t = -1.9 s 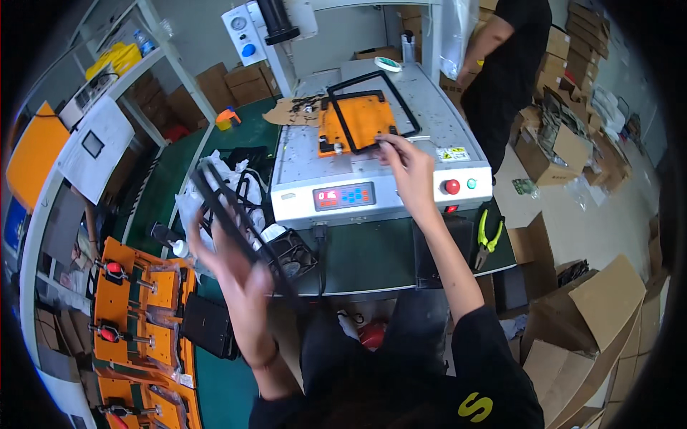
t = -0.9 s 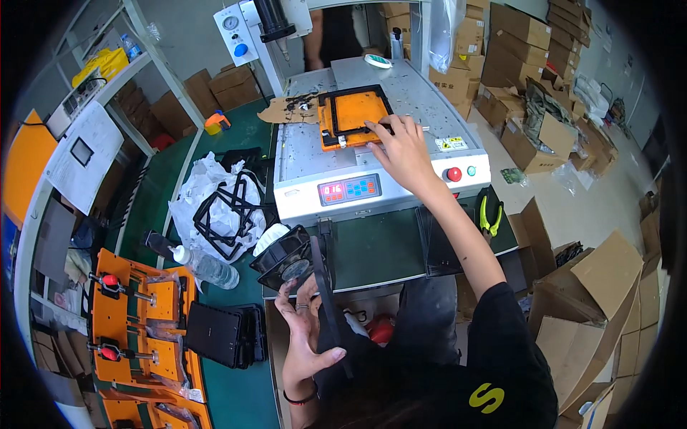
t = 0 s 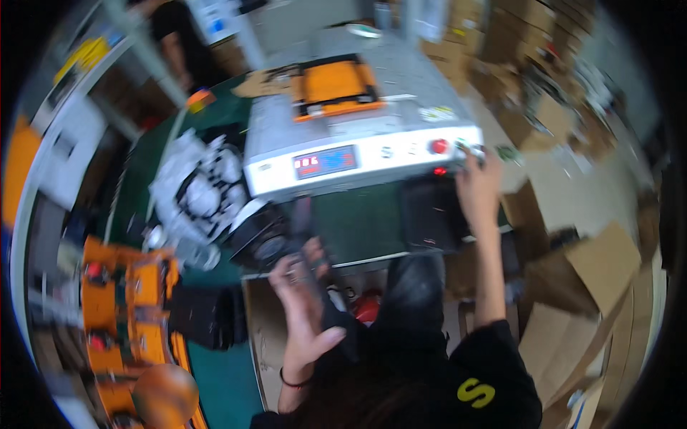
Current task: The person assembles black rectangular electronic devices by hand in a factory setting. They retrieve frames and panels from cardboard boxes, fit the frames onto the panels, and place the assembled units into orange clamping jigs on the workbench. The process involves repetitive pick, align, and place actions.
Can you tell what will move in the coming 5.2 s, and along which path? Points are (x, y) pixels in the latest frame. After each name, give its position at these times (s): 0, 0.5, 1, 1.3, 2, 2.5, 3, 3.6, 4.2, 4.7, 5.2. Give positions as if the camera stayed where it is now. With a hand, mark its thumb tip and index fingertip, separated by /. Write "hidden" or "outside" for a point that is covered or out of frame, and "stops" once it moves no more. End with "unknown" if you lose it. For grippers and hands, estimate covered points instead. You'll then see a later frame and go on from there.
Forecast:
black rectangular plastic frame: (317, 273) (370, 295) (371, 316) (345, 314) (321, 290) (318, 293) (320, 289) (323, 287) (301, 299) (227, 417) (197, 423)
black panel with logo: (432, 212) (432, 212) (432, 212) (432, 212) (440, 207) (319, 289) (321, 289) (324, 287) (302, 299) (228, 414) (197, 422)
left hand: (346, 330)/(293, 250) (357, 331)/(330, 275) (323, 309)/(416, 290) (289, 307)/(372, 269) (269, 297)/(331, 249) (265, 304)/(313, 244) (271, 303)/(320, 241) (273, 303)/(324, 242) (286, 330)/(305, 275) outside/(200, 381) outside
right hand: (463, 170)/(469, 147) (422, 265)/(347, 193) (381, 246)/(396, 192) (415, 236)/(429, 208) (447, 254)/(452, 216) (336, 341)/(331, 295) (332, 339)/(331, 296) (332, 337)/(329, 296) (311, 335)/(289, 305) (272, 376)/(240, 369) (226, 421)/(223, 424)

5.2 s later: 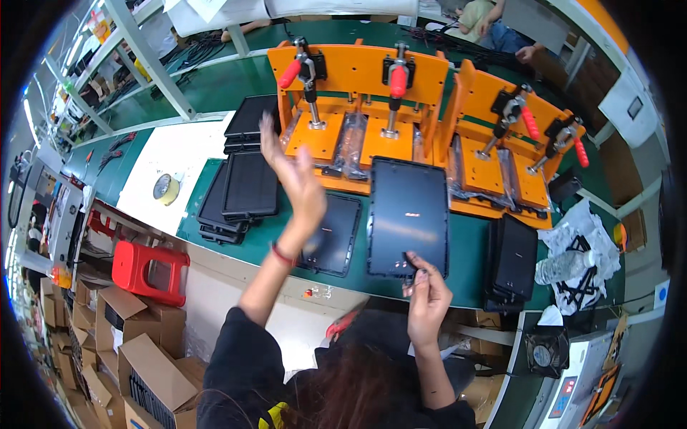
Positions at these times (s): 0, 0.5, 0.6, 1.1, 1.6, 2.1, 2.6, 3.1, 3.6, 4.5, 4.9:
black rectangular plastic frame: (408, 218) (333, 199) (317, 190) (309, 155) (308, 155) (304, 151) (306, 158) (295, 173) (301, 171) (413, 213) (330, 226)
black panel with logo: (408, 217) (334, 198) (318, 189) (309, 156) (308, 155) (304, 151) (306, 158) (296, 171) (301, 170) (413, 213) (330, 226)
red-handled toggle clamp with orange press plate: (305, 71) (307, 67) (301, 63) (299, 55) (299, 55) (299, 55) (299, 55) (299, 55) (299, 55) (304, 71) (303, 68)
left hand: (314, 142)/(285, 117) (335, 12)/(322, 2) (336, 7)/(325, 8) (274, 193)/(241, 162) (253, 206)/(228, 177) (267, 147)/(263, 143) (272, 119)/(287, 121) (282, 91)/(298, 95) (285, 95)/(292, 102) (337, 83)/(335, 72) (300, 164)/(325, 170)
right hand: (417, 273)/(407, 260) (350, 234)/(338, 228) (331, 218)/(321, 212) (311, 163)/(306, 160) (306, 162)/(300, 164) (301, 151)/(295, 157) (301, 159)/(296, 167) (294, 196)/(289, 203) (300, 189)/(298, 191) (414, 276)/(419, 271) (333, 272)/(337, 271)

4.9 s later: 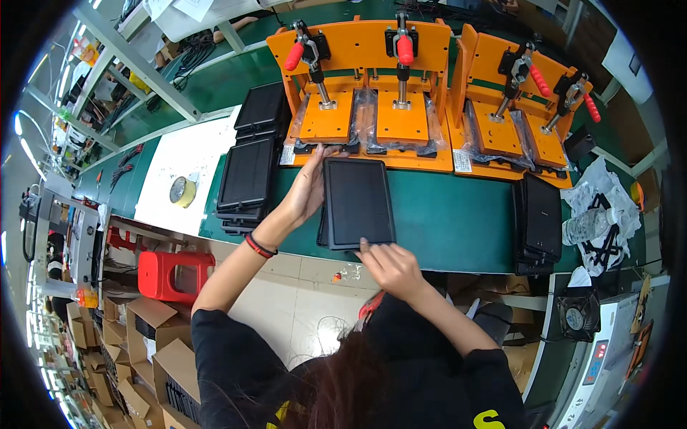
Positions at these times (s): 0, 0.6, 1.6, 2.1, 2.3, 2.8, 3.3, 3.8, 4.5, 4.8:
black rectangular plastic frame: hidden hidden hidden hidden hidden hidden hidden hidden (524, 338) (448, 312)
left hand: (319, 146)/(344, 149) (316, 179)/(317, 167) (438, 236)/(430, 213) (540, 384)/(545, 386) (537, 388)/(541, 388) (542, 387)/(546, 383) (543, 382)/(548, 381) (537, 395)/(543, 392) (517, 286)/(524, 283) (424, 262)/(434, 250)
right hand: (364, 250)/(368, 248) (338, 255)/(341, 246) (505, 312)/(527, 292) unknown

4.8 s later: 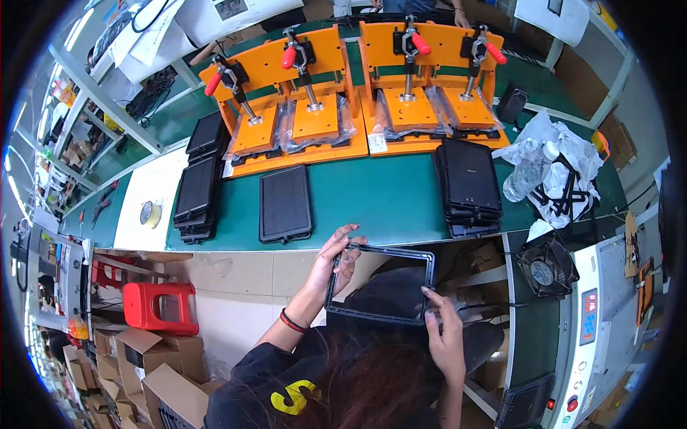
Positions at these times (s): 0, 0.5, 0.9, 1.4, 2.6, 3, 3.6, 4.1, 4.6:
black rectangular plastic frame: (381, 283) (374, 271) (362, 263) (344, 265) (342, 279) (346, 280) (357, 255) (397, 233) (405, 234)
left hand: (347, 236)/(358, 225) (319, 206)/(267, 174) (314, 221)/(261, 190) (314, 227)/(262, 194) (312, 224)/(265, 190) (313, 219)/(260, 191) (318, 229)/(316, 205) (362, 193)/(394, 200) (398, 188)/(420, 203)
right hand: (430, 314)/(425, 297) (418, 293)/(413, 290) (407, 279)/(401, 277) (393, 264)/(387, 264) (389, 275)/(384, 274) (393, 276)/(388, 276) (414, 260)/(411, 260) (450, 280)/(455, 253) (456, 264)/(452, 267)

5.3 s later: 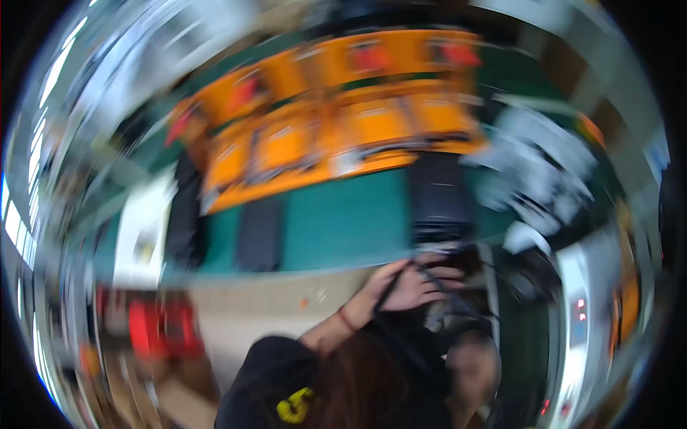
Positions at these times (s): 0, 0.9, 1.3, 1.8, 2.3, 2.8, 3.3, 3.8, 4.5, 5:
black rectangular plastic frame: hidden (617, 295) (625, 263) (530, 351) (521, 381) (538, 379) (517, 428) (517, 377) (523, 337) (542, 355)
black panel with logo: hidden outside outside outside outside outside outside outside (537, 426) (557, 402)
black rectangular plastic frame: (429, 316) hidden (630, 353) (631, 335) (626, 316) (631, 304) stops
left hand: (408, 256)/(445, 256) (620, 316)/(640, 250) (640, 280)/(639, 219) (520, 353)/(555, 312) (486, 399)/(547, 343) (499, 397)/(555, 347) (524, 334)/(507, 388) (528, 335)/(521, 397) (538, 336)/(531, 338) (539, 346)/(550, 354)
right hand: (451, 361)/(449, 350) outside (614, 350)/(616, 345) (575, 393)/(590, 389) (623, 341)/(627, 343) (540, 397)/(584, 380) outside/(573, 390) (553, 418)/outside (507, 396)/outside (488, 402)/(535, 398)

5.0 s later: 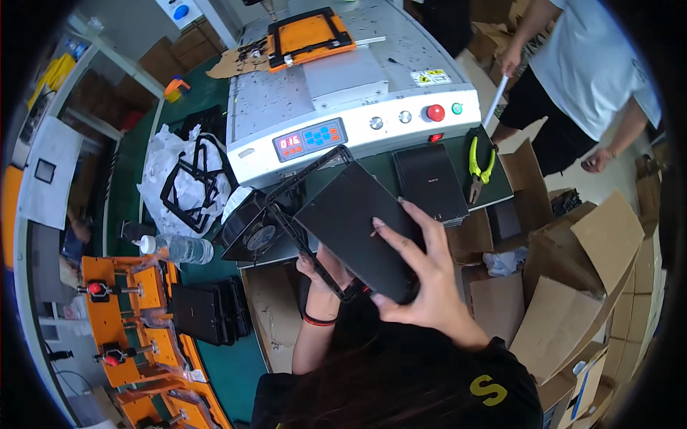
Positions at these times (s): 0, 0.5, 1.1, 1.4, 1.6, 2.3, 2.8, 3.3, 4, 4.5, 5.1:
black rectangular plastic frame: (327, 220) (344, 217) (333, 224) (363, 231) (351, 229) (217, 329) (180, 349) (218, 398) (240, 396) (235, 399) (262, 386)
black panel with logo: (362, 228) (348, 208) (331, 215) (360, 223) (340, 225) (186, 355) (154, 389) outside outside outside (227, 422)
left hand: (294, 258)/(344, 185) (309, 264)/(347, 169) (279, 264)/(342, 181) (324, 237)/(328, 210) (327, 235)/(321, 215) (230, 356)/(219, 333) (201, 371)/(187, 363) outside (116, 420)/outside outside (221, 410)/(211, 414)
right hand: (382, 293)/(385, 223) (357, 284)/(366, 218) (355, 271)/(362, 214) (394, 234)/(388, 206) (385, 227)/(380, 202) (289, 365)/(249, 358) (225, 361)/(200, 355) (256, 399)/(236, 398) (268, 399)/(259, 402) (269, 405)/(258, 408) (291, 390)/(288, 393)

